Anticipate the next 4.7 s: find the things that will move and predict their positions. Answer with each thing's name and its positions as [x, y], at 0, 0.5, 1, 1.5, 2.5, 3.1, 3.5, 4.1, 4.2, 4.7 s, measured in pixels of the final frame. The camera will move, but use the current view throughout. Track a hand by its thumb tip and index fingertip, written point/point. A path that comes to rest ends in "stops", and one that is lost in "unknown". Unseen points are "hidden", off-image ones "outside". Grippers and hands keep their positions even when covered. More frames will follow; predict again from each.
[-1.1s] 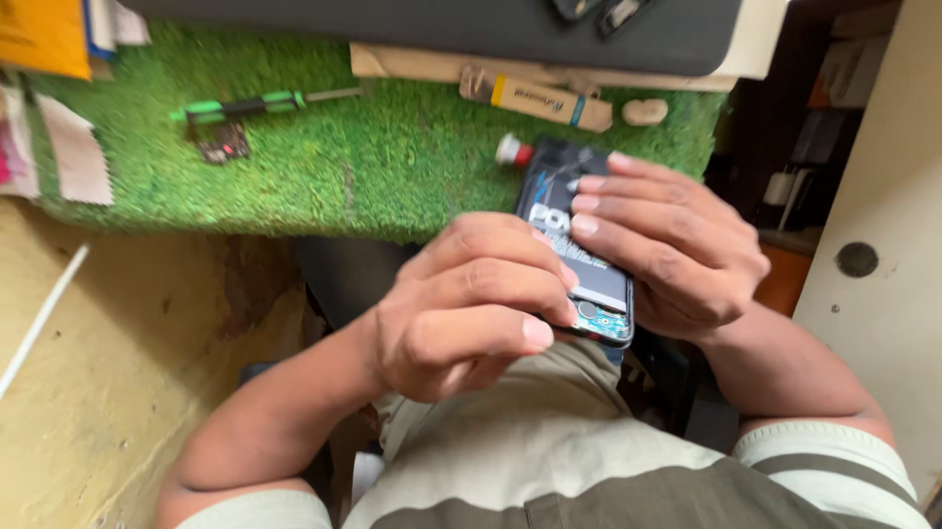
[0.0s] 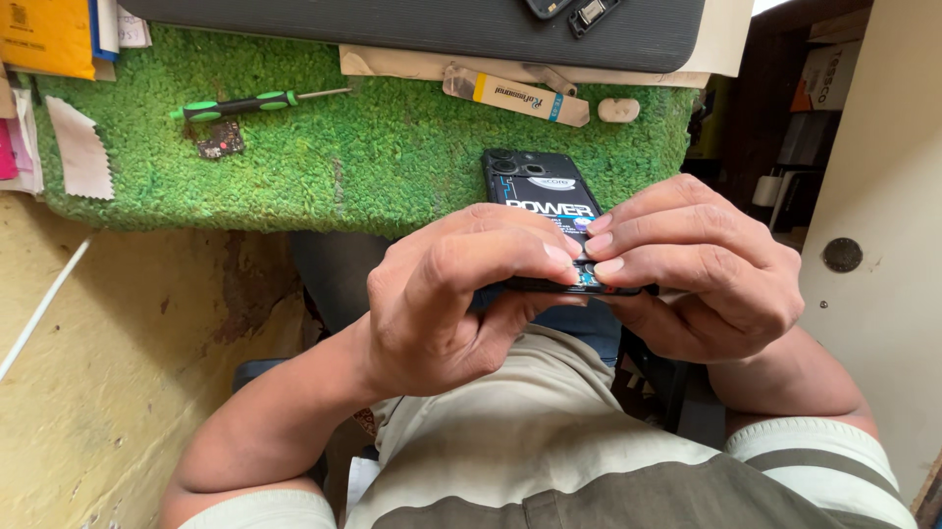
black smartphone with back cover removed: [553, 223] [552, 217] [553, 223] [551, 227] [543, 233] [541, 233] [540, 233] [541, 235] [541, 234] [539, 246]
left hand: [584, 286]/[549, 247] [565, 278]/[554, 246] [563, 275]/[553, 252] [554, 283]/[553, 264] [554, 307]/[545, 280] [553, 311]/[543, 283] [567, 324]/[546, 291] [564, 320]/[546, 293] [563, 324]/[544, 297] [557, 349]/[538, 314]
right hand: [591, 272]/[611, 251] [584, 265]/[610, 241] [575, 269]/[599, 239] [576, 281]/[594, 256] [573, 296]/[591, 276] [566, 306]/[591, 284] [565, 308]/[586, 287] [569, 305]/[598, 275] [574, 310]/[609, 279] [592, 330]/[618, 316]

